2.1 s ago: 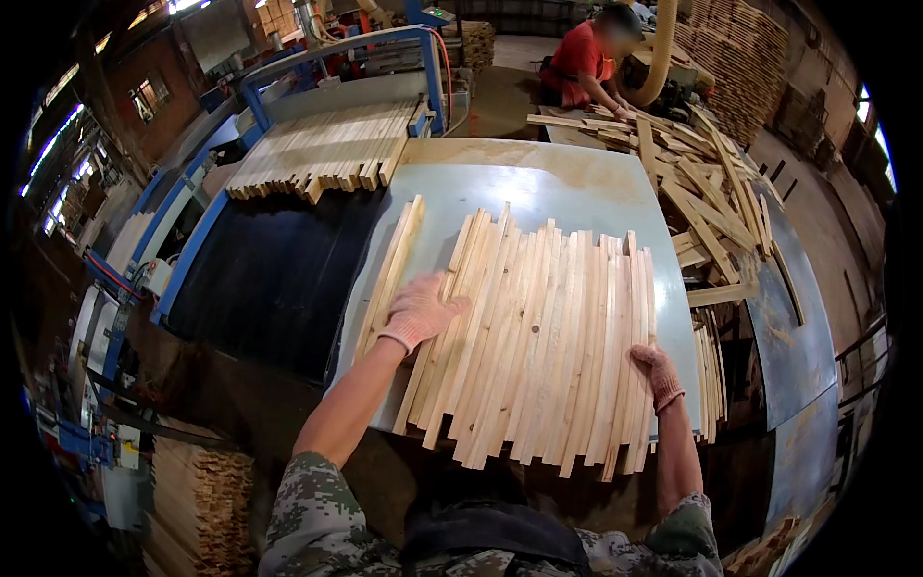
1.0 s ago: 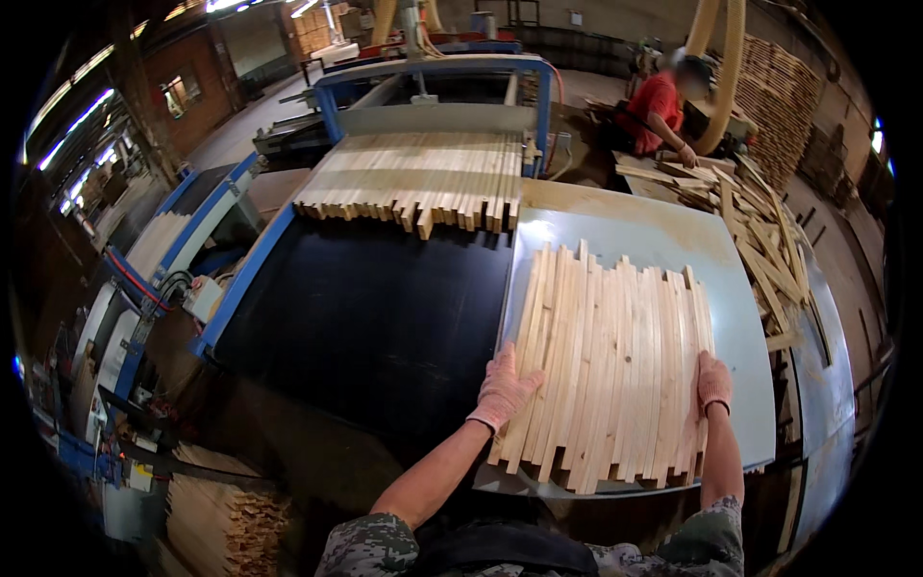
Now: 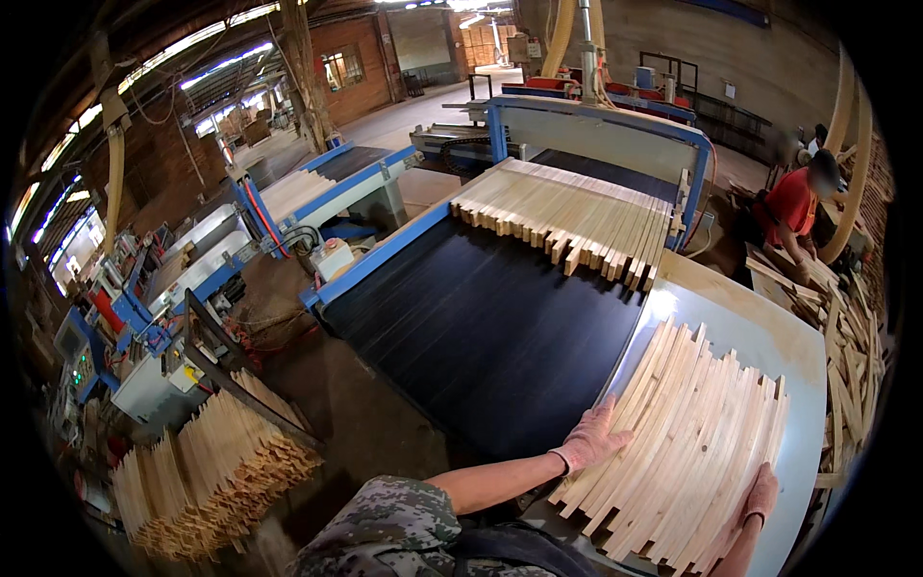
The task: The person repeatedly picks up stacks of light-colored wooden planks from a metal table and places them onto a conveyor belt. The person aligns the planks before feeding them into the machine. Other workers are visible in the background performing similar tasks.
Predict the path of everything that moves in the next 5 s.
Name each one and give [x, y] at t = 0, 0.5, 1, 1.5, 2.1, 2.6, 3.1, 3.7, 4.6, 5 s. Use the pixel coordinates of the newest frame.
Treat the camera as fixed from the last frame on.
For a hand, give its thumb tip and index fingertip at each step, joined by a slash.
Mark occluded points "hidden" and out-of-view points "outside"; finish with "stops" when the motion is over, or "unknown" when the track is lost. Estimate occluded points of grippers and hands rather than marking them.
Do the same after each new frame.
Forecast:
batch of light wooden planks: [681, 444] [686, 445] [582, 407] [453, 303] [460, 281] hidden hidden hidden hidden hidden
left hand: [630, 436]/[609, 394] [630, 440]/[614, 394] [507, 379]/[505, 335] [385, 272]/[376, 253] [410, 253]/[415, 244] [482, 570]/[485, 573] [518, 543]/[511, 537] outside unknown
right hand: [769, 462]/[760, 479] [772, 463]/[757, 483] [676, 430]/[677, 449] [478, 309]/[495, 326] [435, 367]/[442, 368] outside outside/[395, 575] outside unknown

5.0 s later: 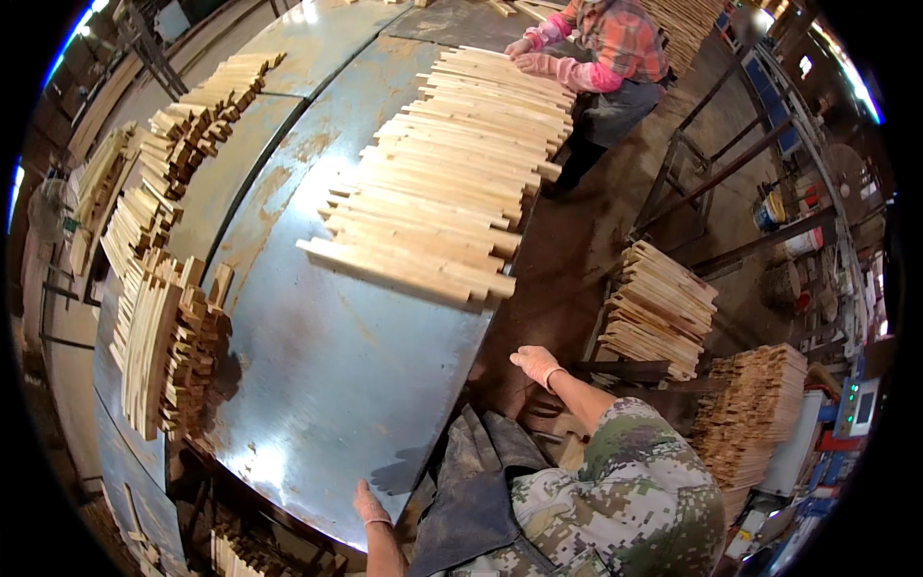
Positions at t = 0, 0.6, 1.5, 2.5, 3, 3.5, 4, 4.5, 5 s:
batch of light wooden planks: [421, 229] [350, 390] [341, 403] [309, 501] outside outside outside outside outside
left hand: [359, 480]/[367, 483] [335, 466]/[330, 462] [323, 471]/[309, 469] outside/[314, 561] outside outside outside outside outside
right hand: [513, 357]/[519, 356] [481, 337]/[497, 307] [373, 350]/[372, 326] [316, 462]/[320, 455] outside outside outside outside outside

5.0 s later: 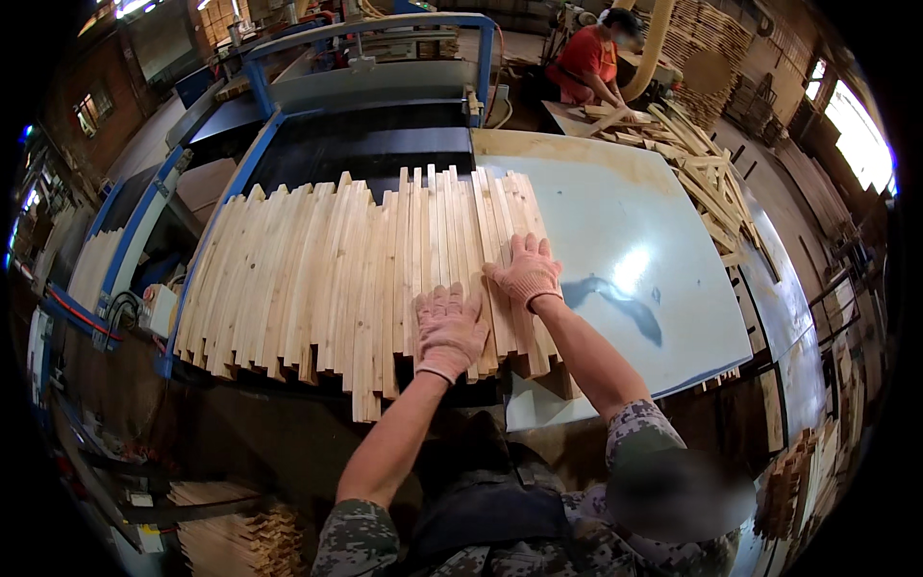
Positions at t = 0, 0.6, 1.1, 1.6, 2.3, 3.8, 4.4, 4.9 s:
batch of light wooden planks: [415, 281] [435, 277] [233, 256] stops
small bundle of wooden planks: [522, 267] [547, 270] [557, 262] stops
left hand: [480, 321]/[463, 290] [477, 328]/[467, 295] [339, 368]/[328, 350] [412, 559]/[406, 554] [378, 539]/[373, 535] outside outside outside
right hand: [487, 272]/[518, 237] [520, 272]/[550, 239] [468, 271]/[474, 229] [170, 348]/[160, 325] [174, 310]/[157, 287] [271, 576]/[263, 565] outside outside

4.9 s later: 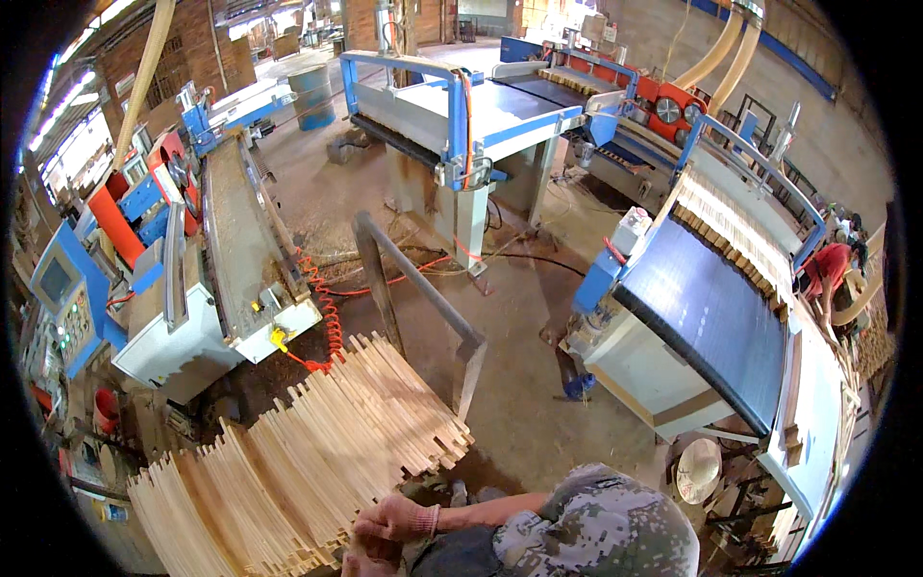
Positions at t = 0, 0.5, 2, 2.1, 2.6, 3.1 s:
left hand: [336, 553]/[361, 528] [342, 561]/[343, 547] outside outside outside outside
right hand: [358, 525]/[364, 525] [328, 548]/[335, 543] outside outside outside outside

